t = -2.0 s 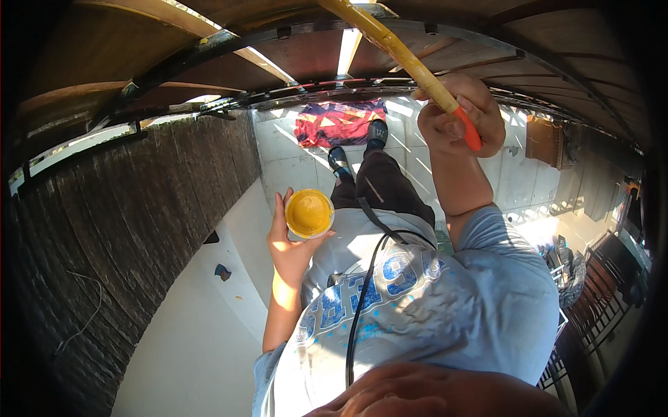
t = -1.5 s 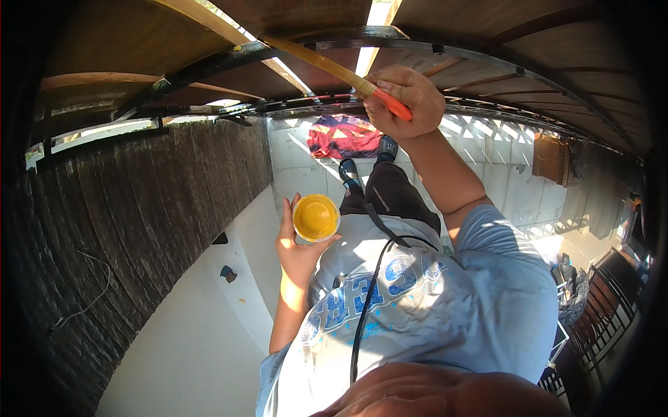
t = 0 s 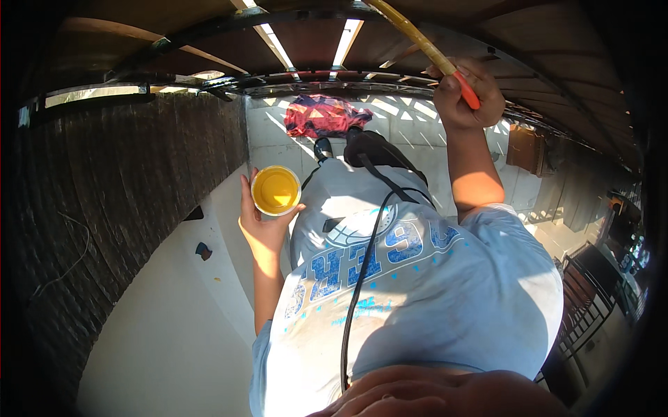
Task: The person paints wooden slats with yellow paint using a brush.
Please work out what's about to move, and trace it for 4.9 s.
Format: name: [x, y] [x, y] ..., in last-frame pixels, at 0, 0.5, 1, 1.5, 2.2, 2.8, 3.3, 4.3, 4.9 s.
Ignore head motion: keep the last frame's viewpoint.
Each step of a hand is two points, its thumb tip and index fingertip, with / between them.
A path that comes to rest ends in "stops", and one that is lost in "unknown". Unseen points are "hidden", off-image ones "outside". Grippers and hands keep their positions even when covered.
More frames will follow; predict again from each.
paintbrush with orange-tipped handle: [423, 44] [377, 32] [351, 30] [327, 7] [382, 14] [335, 12] [397, 14] [334, 12] [404, 16]
cup of yellow paint: [276, 191] [304, 177] [298, 168] [289, 162] [279, 157] [271, 171] [281, 160] hidden hidden
left hand: [301, 204]/[240, 173] [338, 188]/[264, 166] [330, 178]/[262, 156] [319, 175]/[254, 151] [310, 168]/[246, 145] [301, 179]/[238, 161] [311, 172]/[247, 149] unknown
right hand: [439, 72]/[461, 68] [435, 47]/[428, 29] [422, 53]/[417, 19] [372, 33]/[365, 18] [436, 65]/[437, 50] [376, 38]/[372, 23] [441, 57]/[442, 42] [362, 32]/[360, 19] [441, 55]/[441, 41]

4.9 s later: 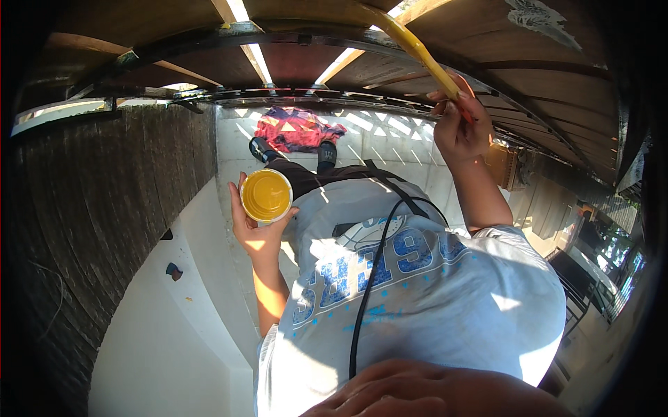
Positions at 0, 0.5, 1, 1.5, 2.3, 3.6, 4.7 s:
paintbrush with orange-tipped handle: [417, 52] [377, 52] [362, 30] [434, 50] [404, 60] [427, 38] [389, 43]
cup of yellow paint: hidden hidden hidden [263, 195] [255, 207] [259, 197] [262, 197]
right hand: [449, 100]/[456, 89] [414, 105]/[430, 94] [394, 70]/[405, 57] [463, 99]/[473, 85] [433, 110]/[448, 102] [458, 89]/[467, 75] [431, 101]/[451, 80]

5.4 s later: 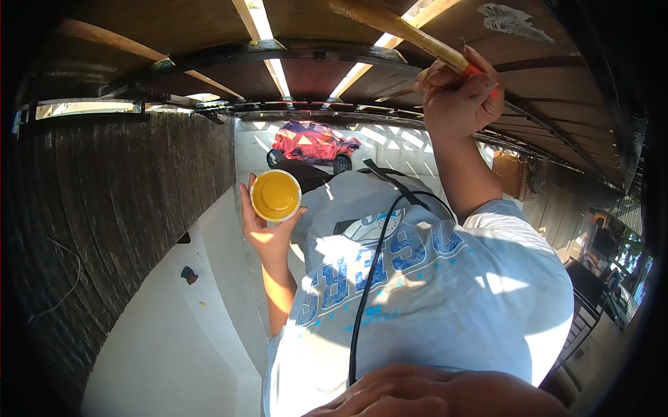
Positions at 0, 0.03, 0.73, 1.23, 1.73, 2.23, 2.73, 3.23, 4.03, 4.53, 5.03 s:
paintbrush with orange-tipped handle: [412, 35] [407, 36] [387, 30] [429, 51] [474, 80] [388, 54] [379, 24] [458, 57] hidden hidden hidden
cup of yellow paint: [276, 196] [274, 197] [237, 200] [242, 202] [255, 201] [253, 199] [248, 197] [254, 197] [246, 219] [251, 218] [259, 216]
left hand: [304, 208]/[239, 182] [303, 209]/[238, 183] [264, 217]/[205, 180] [269, 220]/[212, 182] [281, 219]/[223, 177] [280, 217]/[219, 177] [276, 215]/[215, 175] [281, 216]/[220, 173] [274, 233]/[214, 199] [277, 235]/[219, 198] [282, 233]/[226, 192]
right hand: [490, 85]/[462, 50] [492, 81]/[463, 46] [454, 56]/[431, 43] [468, 84]/[450, 54] [500, 106]/[496, 92] [440, 95]/[433, 68] [432, 60]/[420, 30] [489, 94]/[484, 77] [441, 17]/outside [470, 1]/outside [534, 76]/[531, 61]

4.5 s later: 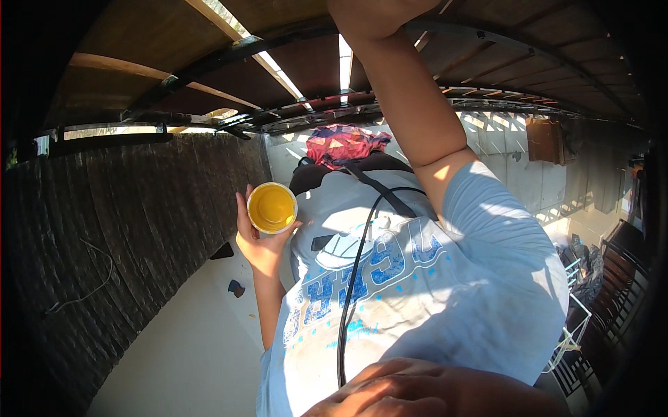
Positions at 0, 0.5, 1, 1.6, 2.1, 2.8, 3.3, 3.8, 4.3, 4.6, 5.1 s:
cup of yellow paint: [271, 207] [278, 203] [279, 203] [270, 208] [273, 201] [275, 200] [268, 201] [276, 190] [279, 190] [277, 194] [270, 193]
left hand: [300, 222]/[238, 191] [304, 218]/[242, 183] [306, 218]/[245, 184] [298, 223]/[236, 193] [300, 217]/[239, 182] [304, 217]/[243, 182] [296, 216]/[237, 187] [303, 206]/[243, 171] [307, 205]/[245, 171] [306, 210]/[243, 176] [299, 210]/[236, 176]
right hand: outside outside [504, 1]/outside outside outside outside outside outside [471, 17]/[460, 4] outside outside

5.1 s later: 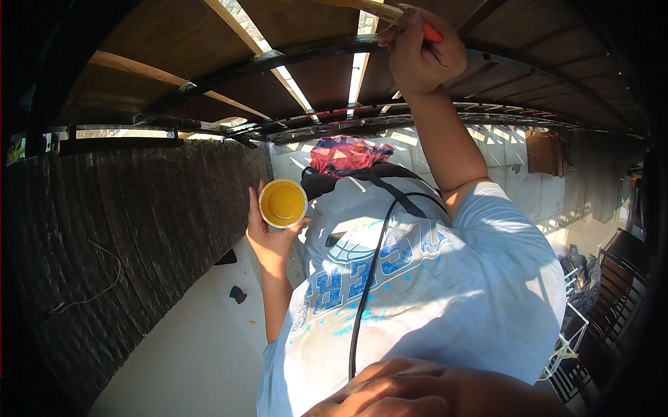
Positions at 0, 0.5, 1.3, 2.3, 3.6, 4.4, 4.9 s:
paintbrush with orange-tipped handle: [376, 9] [442, 17] [336, 26] [430, 42] [336, 42] [420, 51] [414, 62]
cup of yellow paint: [283, 203] [303, 200] [297, 239] [291, 236] [286, 242] stops
left hand: [310, 220]/[249, 186] [330, 215]/[265, 181] [326, 253]/[264, 224] [315, 254]/[263, 216] [311, 259]/[257, 223] [312, 256]/[259, 217] [311, 257]/[258, 218]
right hand: [398, 14]/[399, 9] [468, 28]/[467, 22] [369, 28]/[367, 22] [449, 49]/[444, 41] [360, 47]/[365, 41] [440, 61]/[442, 55] [429, 73]/[439, 69]

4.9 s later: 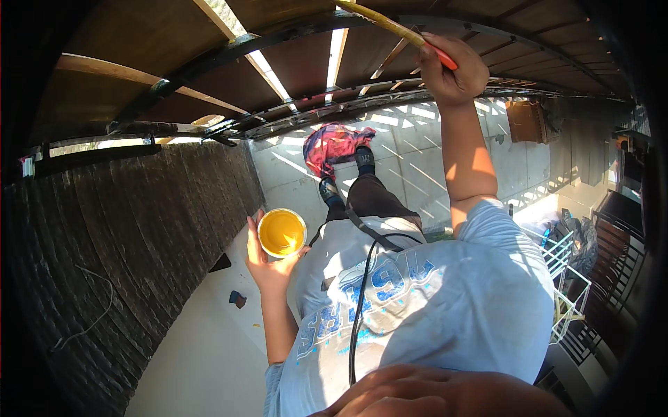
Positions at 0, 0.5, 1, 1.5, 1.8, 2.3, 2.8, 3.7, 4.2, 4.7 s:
paintbrush with orange-tipped handle: [399, 30] [384, 15] [384, 30] [311, 29] [333, 25] [398, 34] [316, 21] [420, 26] [319, 32] [356, 26]
right hand: [416, 41]/[426, 35] [388, 31]/[399, 15] [394, 58]/[408, 40] [342, 29]/[341, 24] [369, 32]/[367, 28] [422, 46]/[423, 40] [346, 27]/[348, 19] [434, 32]/[436, 29] [354, 35]/[353, 30] [381, 32]/[381, 27]

